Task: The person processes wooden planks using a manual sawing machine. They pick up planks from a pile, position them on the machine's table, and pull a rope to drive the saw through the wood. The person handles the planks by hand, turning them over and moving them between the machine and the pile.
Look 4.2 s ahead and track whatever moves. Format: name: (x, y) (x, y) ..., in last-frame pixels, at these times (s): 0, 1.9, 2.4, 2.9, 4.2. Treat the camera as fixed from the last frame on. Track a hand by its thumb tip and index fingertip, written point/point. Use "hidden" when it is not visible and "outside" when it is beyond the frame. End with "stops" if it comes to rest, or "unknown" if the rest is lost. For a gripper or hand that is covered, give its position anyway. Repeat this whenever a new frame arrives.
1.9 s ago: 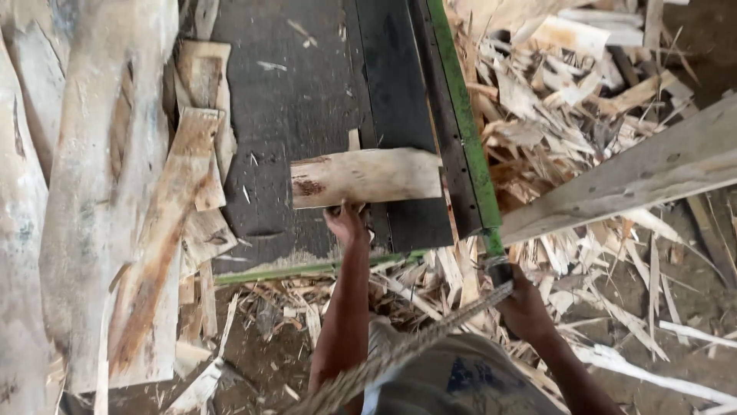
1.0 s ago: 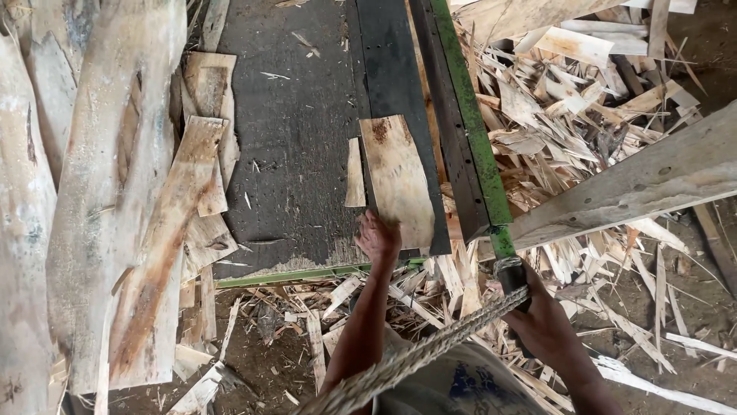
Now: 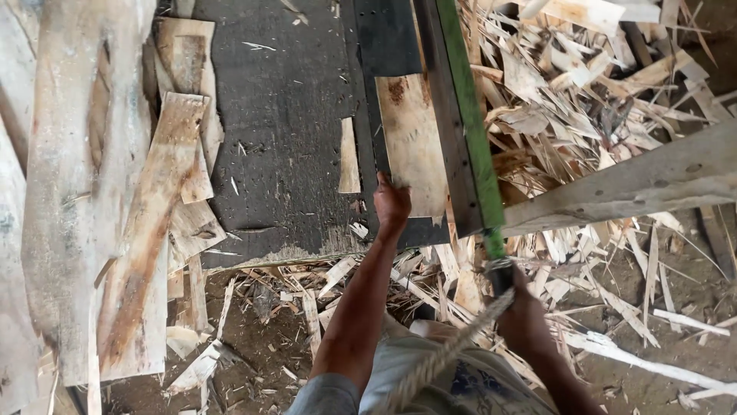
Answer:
short pale veneer piece with brown knot: (411, 146) outside hidden hidden hidden
narrow rust-stained veneer strip: (152, 225) (152, 225) (154, 218) (136, 254) (282, 242)
green cutter blade lever with black handle: (470, 133) hidden hidden hidden (502, 171)
braided rope: (443, 352) hidden hidden hidden (621, 250)
left hand: (405, 185)/(388, 174) outside (70, 404)/(87, 393) outside (191, 307)/(214, 277)
right hand: (488, 297)/(504, 264) (347, 347)/(340, 332) (339, 358)/(342, 354) (272, 371)/(279, 357) (329, 294)/(315, 284)

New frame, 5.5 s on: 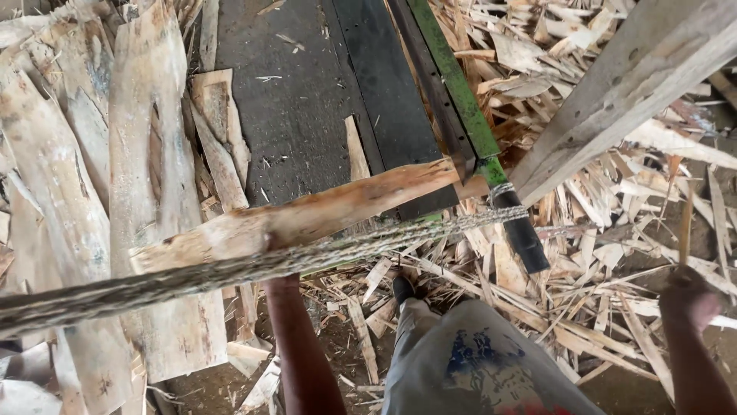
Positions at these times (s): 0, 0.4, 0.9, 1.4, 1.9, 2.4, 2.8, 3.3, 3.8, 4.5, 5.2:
narrow rust-stained veneer strip: (302, 217) (320, 186) (332, 170) (329, 164) (392, 162) (396, 142) (401, 111) (402, 110) (375, 133) (372, 138) (387, 123)
green cutter blade lever with black handle: (463, 104) (432, 86) (422, 76) (416, 85) (423, 73) (421, 79) (425, 80) (427, 83) (420, 80) (417, 76) (413, 74)
braided rope: (265, 265) (272, 287) (430, 285) (416, 302) (409, 300) (395, 311) (396, 312) (427, 305) (407, 315) (346, 330) (396, 310)
left hand: (258, 234)/(270, 223) (318, 187)/(320, 184) (333, 168)/(332, 168) (333, 166)/(339, 168) (386, 192)/(352, 180) (411, 208)/(396, 194) (420, 171)/(401, 156) (416, 171)/(399, 156) (384, 207)/(369, 192) (429, 200)/(395, 187) (410, 188)/(396, 169)
right hand: (683, 272)/(673, 274) (503, 231)/(494, 211) (494, 212)/(504, 196) (482, 241)/(488, 222) (487, 235)/(498, 213) (495, 232)/(501, 199) (497, 228)/(503, 199) (492, 226)/(500, 208) (493, 234)/(499, 215) (494, 234)/(506, 209) (489, 223)/(502, 194)

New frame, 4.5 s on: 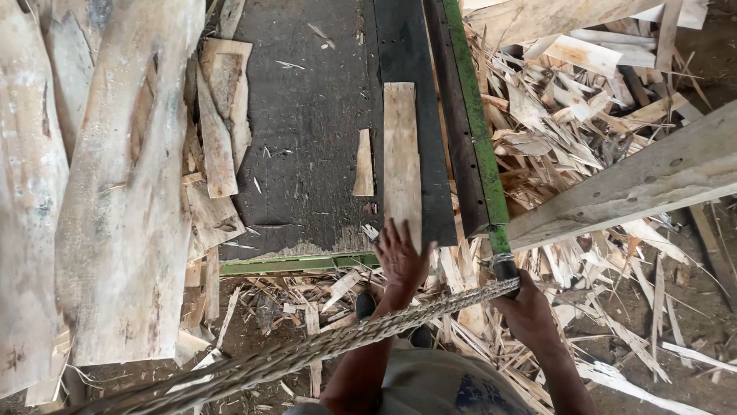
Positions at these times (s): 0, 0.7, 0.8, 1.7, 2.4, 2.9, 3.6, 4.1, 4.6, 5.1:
narrow rust-stained veneer strip: (401, 167) (419, 157) (421, 157) (424, 144) (379, 202) (239, 242) outside outside stops
wide veneer sheet with a long split: (127, 173) (127, 173) (127, 173) (127, 173) (127, 173) (127, 173) (127, 173) (48, 184) (146, 169) (216, 185)
green cutter blade lever with black handle: (476, 133) (479, 136) (480, 135) (457, 150) (463, 142) outside stops
braided rope: (317, 349) (375, 343) (377, 342) (346, 348) (235, 313) hidden hidden hidden hidden hidden
left hand: (434, 242)/(405, 219) (418, 224)/(410, 200) (422, 225)/(411, 201) (421, 207)/(420, 192) (356, 283)/(354, 275) (275, 337)/(272, 319) outside (87, 335)/(79, 329) (137, 330)/(147, 325) (166, 315)/(192, 310)
right hand: (492, 299)/(507, 276) (494, 291)/(512, 264) (494, 293)/(511, 262) (469, 296)/(483, 276) (475, 290)/(492, 273) unknown

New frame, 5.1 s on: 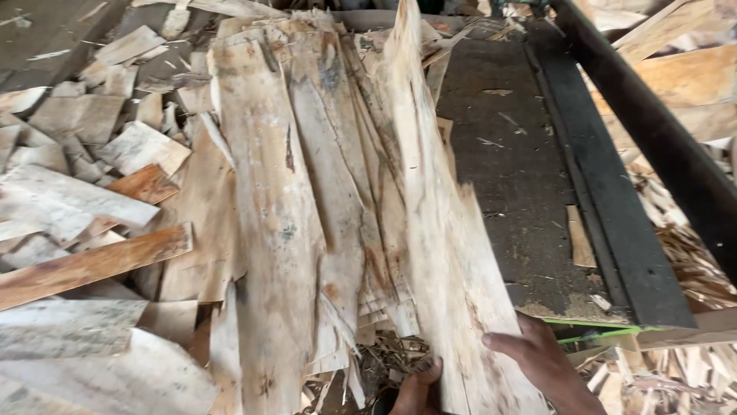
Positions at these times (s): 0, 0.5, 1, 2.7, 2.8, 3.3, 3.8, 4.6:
wide veneer sheet with a long split: (449, 231) (542, 181) (518, 209) hidden (577, 216) (591, 195) (581, 193) (574, 185)
green cutter blade lever with black handle: (656, 127) (656, 127) (656, 127) outside outside outside outside outside
braided rope: hidden hidden outside (703, 304) (735, 303) outside outside outside
left hand: (441, 354)/(445, 352) (601, 338)/(611, 347) (500, 328)/(518, 336) unknown
right hand: (486, 338)/(490, 331) (585, 304)/(578, 283) (569, 336)/(588, 316) outside outside outside outside outside

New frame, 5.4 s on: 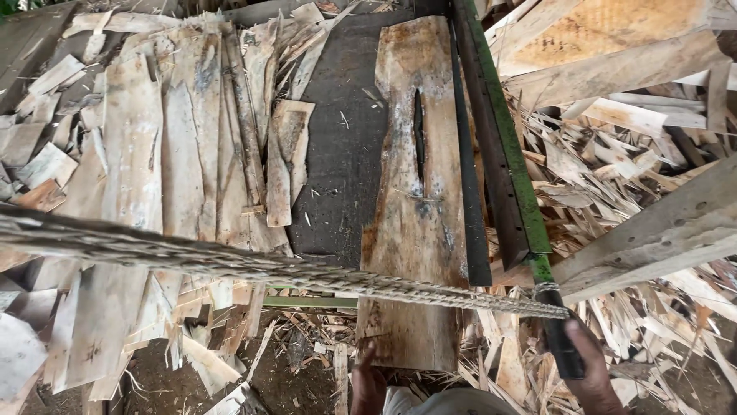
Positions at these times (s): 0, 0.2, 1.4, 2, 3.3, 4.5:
wide veneer sheet with a long split: (417, 198) (420, 199) (447, 166) (450, 195) (449, 194) (437, 197)
green cutter blade lever with black handle: (507, 156) (514, 149) (514, 149) (512, 157) (495, 168) (508, 189)
braided rope: (282, 272) (292, 269) (292, 269) (307, 284) (313, 327) (432, 359)
left hand: (372, 346)/(379, 350) (362, 340)/(368, 334) (430, 282)/(460, 292) (414, 265)/(425, 262) (433, 281)/(425, 261) (413, 246)/(411, 246)
right hand: (558, 328)/(539, 323) (520, 327)/(505, 320) (420, 278)/(429, 254) (574, 339)/(557, 327) (527, 321)/(538, 306) (552, 327)/(544, 316)

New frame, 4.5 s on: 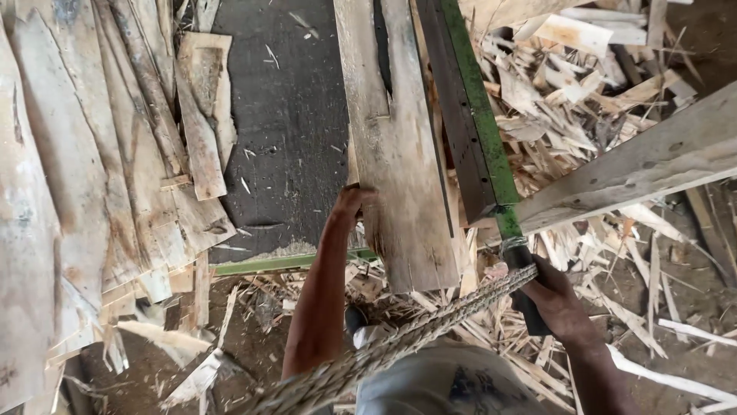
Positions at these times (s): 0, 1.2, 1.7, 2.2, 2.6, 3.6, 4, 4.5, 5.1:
wide veneer sheet with a long split: (397, 133) (281, 148) (248, 248) (47, 341) outside outside stops
long pale veneer sheet with grey spots: (25, 219) (25, 219) (25, 219) (25, 219) (25, 219) (25, 219) (25, 219) outside outside
green cutter blade lever with black handle: (478, 127) (496, 100) (496, 100) hidden hidden hidden hidden hidden hidden
braided rope: (397, 344) (257, 251) (257, 251) hidden hidden hidden hidden hidden hidden
left hand: (374, 190)/(372, 189) (311, 212)/(312, 209) (260, 266)/(254, 256) (131, 351)/(99, 333) outside (81, 372)/(82, 354) (43, 350)/outside (35, 352)/(7, 346) (60, 370)/(55, 341)
right hand: (520, 275)/(511, 260) (412, 301)/(417, 274) (396, 303)/(396, 280) unknown

